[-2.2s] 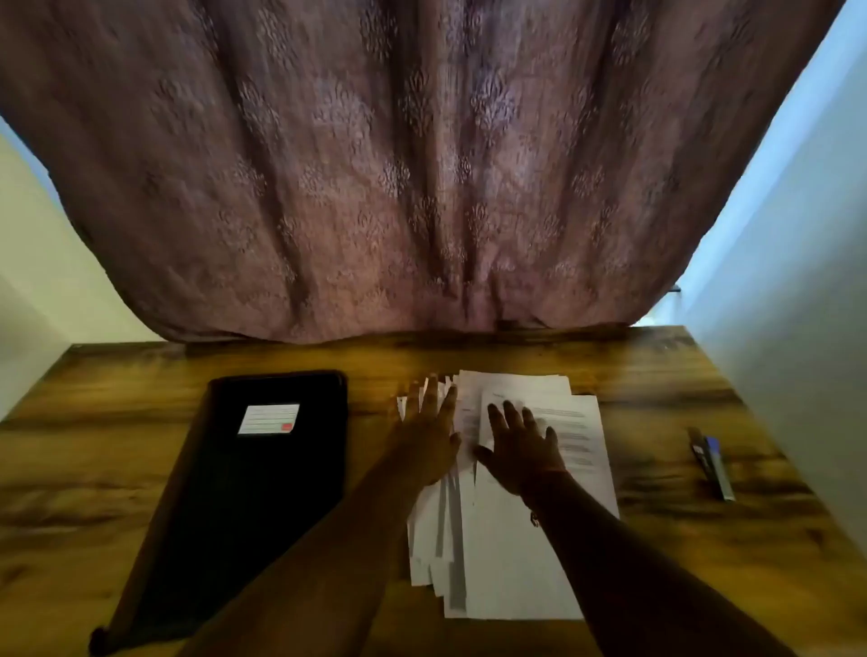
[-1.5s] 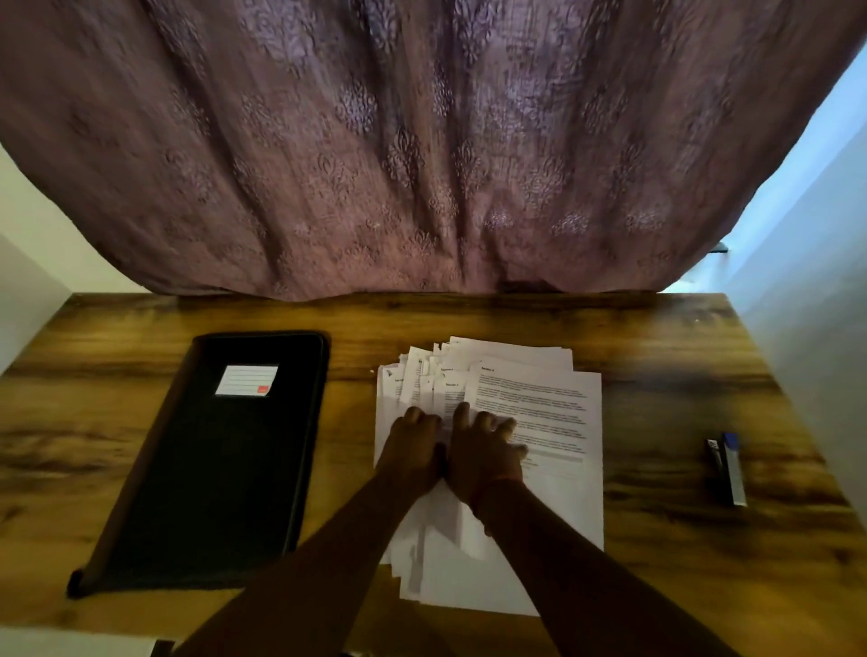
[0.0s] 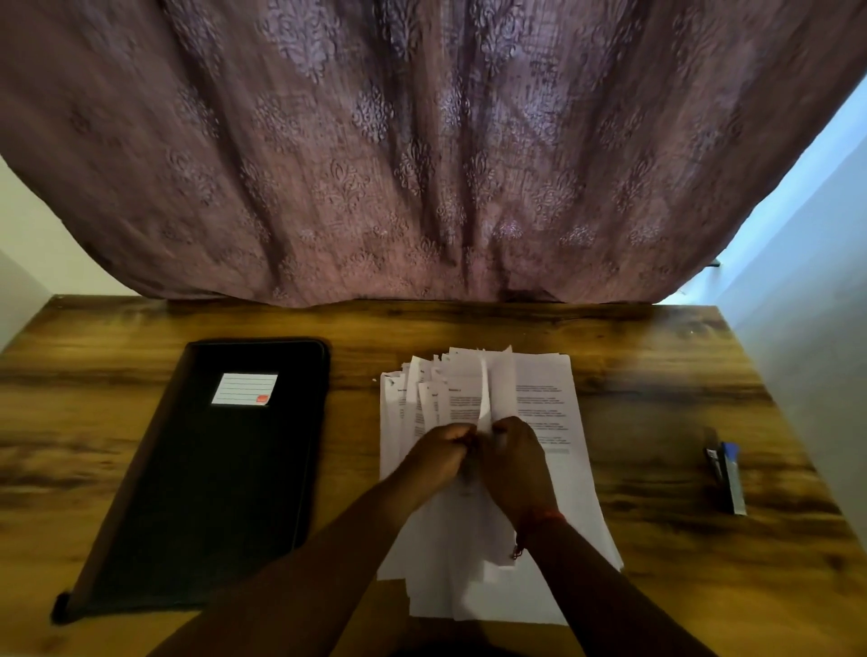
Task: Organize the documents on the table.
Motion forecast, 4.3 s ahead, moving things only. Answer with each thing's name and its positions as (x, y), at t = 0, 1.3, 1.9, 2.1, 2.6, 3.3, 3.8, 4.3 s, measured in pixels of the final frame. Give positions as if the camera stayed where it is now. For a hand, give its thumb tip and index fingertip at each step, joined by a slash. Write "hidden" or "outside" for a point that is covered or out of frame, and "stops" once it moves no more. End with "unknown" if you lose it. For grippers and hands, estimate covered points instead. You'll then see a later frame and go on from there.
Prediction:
left hand: (471, 433)/(481, 420) (460, 439)/(443, 411) (465, 437)/(465, 431) (485, 451)/(488, 435) (456, 442)/(450, 419) (434, 397)/(434, 408) (471, 416)/(477, 407) (454, 416)/(444, 403)
right hand: (475, 430)/(482, 430) (476, 442)/(483, 423) (483, 447)/(483, 427) (487, 428)/(488, 420) (497, 439)/(507, 403) (496, 428)/(507, 387) (494, 425)/(502, 404) (495, 432)/(495, 404)

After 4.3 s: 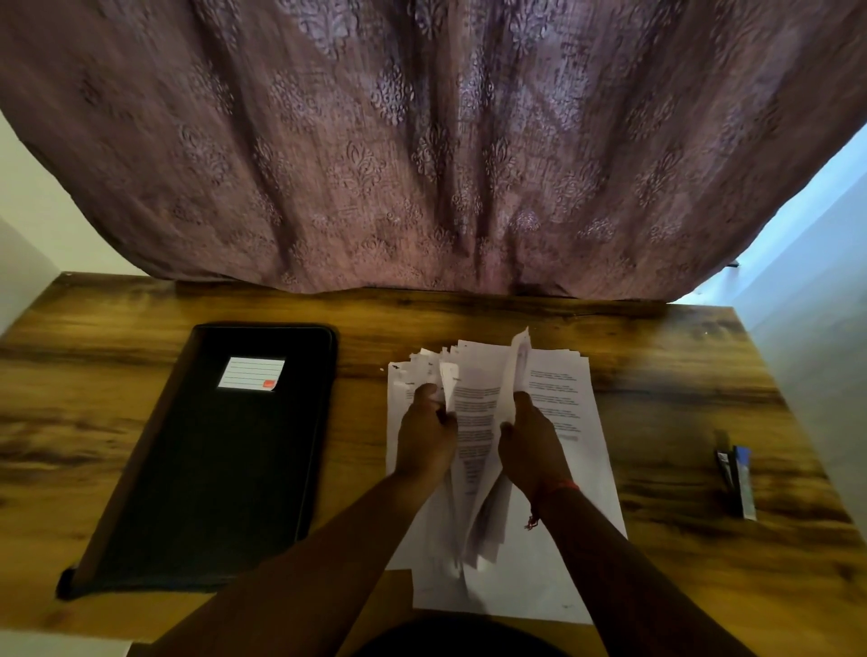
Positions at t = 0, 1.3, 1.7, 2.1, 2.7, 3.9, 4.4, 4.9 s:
stack of printed papers: (501, 477) (511, 479) (508, 476) (495, 487) (505, 507) (500, 477) stops
printed document with table: (467, 433) (467, 442) (414, 379) (413, 310) (493, 467) hidden hidden hidden
left hand: (462, 408)/(452, 395) (435, 381)/(437, 375) (377, 301)/(387, 292) (336, 238)/(352, 225) (421, 404)/(422, 409) (454, 429)/(461, 414) (450, 427)/(458, 416) (459, 426)/(454, 411)
right hand: (503, 425)/(504, 398) (500, 425)/(512, 384) (454, 416)/(470, 380) (449, 405)/(463, 372) (518, 422)/(527, 408) (451, 403)/(466, 415) (465, 408)/(471, 403) (489, 416)/(496, 406)

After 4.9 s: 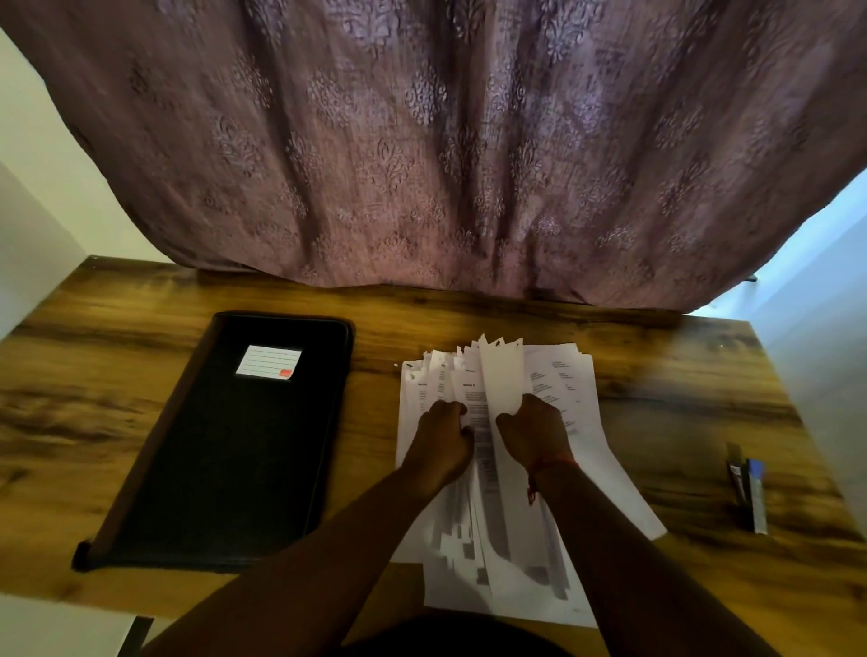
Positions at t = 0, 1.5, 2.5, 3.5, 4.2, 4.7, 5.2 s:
stack of printed papers: (509, 477) (511, 478) (513, 477) (519, 510) (518, 481) stops
printed document with marked corner: hidden hidden (474, 461) (484, 347) (484, 431) hidden hidden
left hand: (471, 424)/(467, 409) (486, 430)/(488, 409) (487, 424)/(478, 415) (410, 335)/(420, 318) (468, 412)/(481, 397) (475, 440)/(480, 390) (462, 416)/(466, 413)
right hand: (501, 415)/(508, 406) (502, 423)/(512, 409) (502, 419)/(510, 404) (589, 409)/(585, 391) (503, 406)/(492, 360) (475, 425)/(493, 395) (492, 426)/(501, 374)

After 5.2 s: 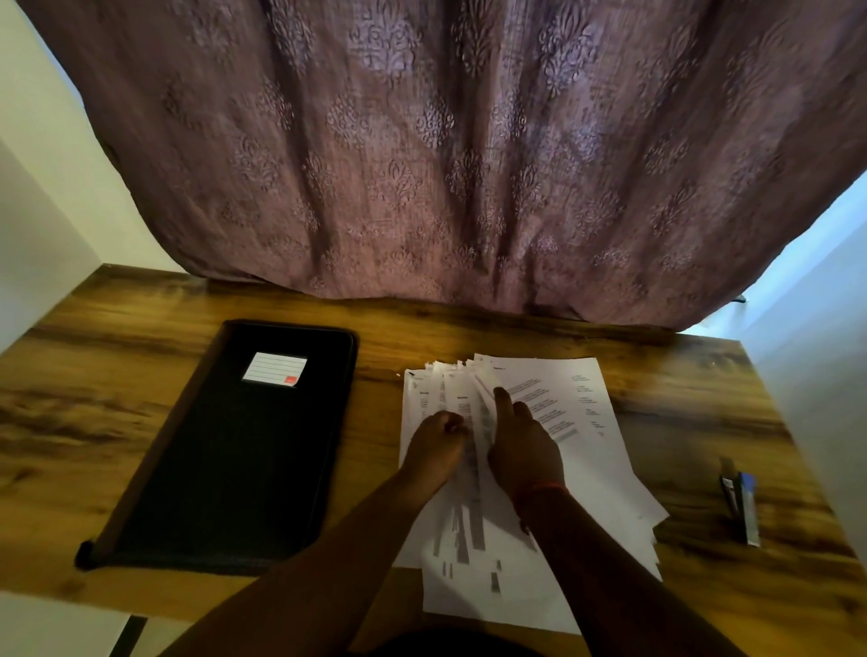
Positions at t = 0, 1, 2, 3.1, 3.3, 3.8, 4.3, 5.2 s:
stack of printed papers: (515, 488) (515, 485) (517, 487) (530, 487) stops
left hand: (463, 423)/(467, 421) (469, 436)/(464, 424) (522, 454)/(511, 411) (516, 434)/(516, 438) (516, 437)/(521, 432) (533, 440)/(510, 406) (536, 446)/(536, 437) (528, 428)/(534, 416)
right hand: (492, 433)/(502, 383) (499, 442)/(500, 424) (512, 433)/(523, 418) (530, 447)/(529, 433) (534, 446)/(536, 432) stops

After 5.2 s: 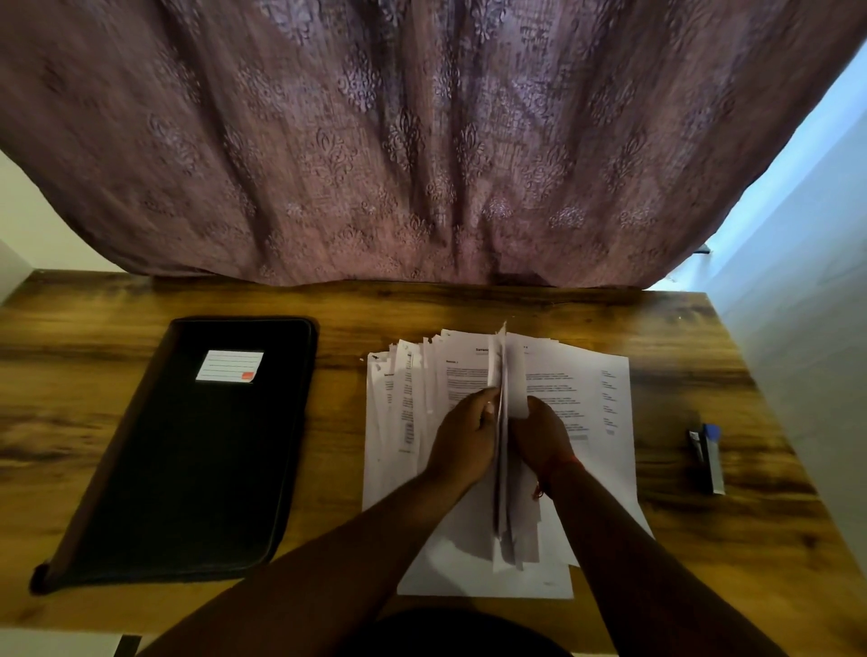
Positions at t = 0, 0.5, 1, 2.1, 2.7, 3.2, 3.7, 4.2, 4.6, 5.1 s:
left hand: (492, 403)/(498, 390) (485, 410)/(472, 382) (470, 418)/(454, 401) (480, 406)/(478, 394) (492, 420)/(455, 389) (477, 395)/(462, 370) (469, 393)/(466, 396) (476, 400)/(462, 372) (473, 412)/(466, 396) (487, 381)/(487, 338)

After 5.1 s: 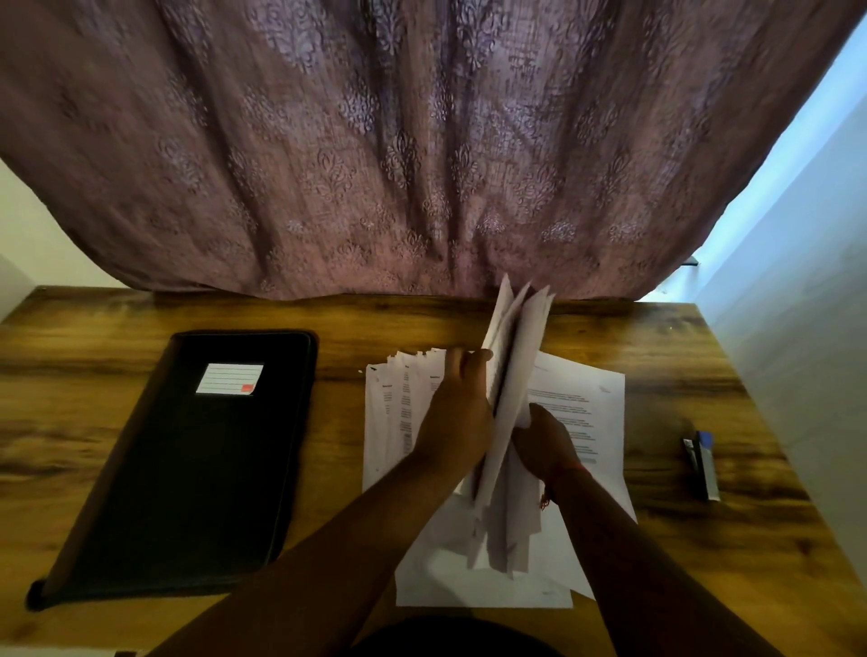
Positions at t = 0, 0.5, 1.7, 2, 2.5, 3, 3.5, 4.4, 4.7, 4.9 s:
stack of printed papers: (501, 454) (491, 469) (507, 484) (493, 474) (493, 473) (499, 468) (500, 468) (503, 467) stops
printed white sheets: (485, 379) (425, 438) (433, 444) (459, 446) hidden hidden hidden hidden hidden hidden
left hand: (483, 390)/(482, 348) (422, 421)/(429, 410) (391, 439)/(406, 430) (412, 445)/(430, 431) (463, 422)/(453, 394) (476, 458)/(483, 431) (474, 465)/(486, 444) (502, 445)/(498, 420) (514, 446)/(503, 432) (484, 446)/(487, 441)
right hand: (508, 425)/(512, 420) (504, 438)/(502, 428) (557, 395)/(559, 392) (488, 404)/(493, 391) (448, 417)/(454, 408) (485, 416)/(492, 402) (503, 424)/(507, 418) (517, 429)/(521, 410) (534, 425)/(539, 406) (554, 418)/(560, 405)

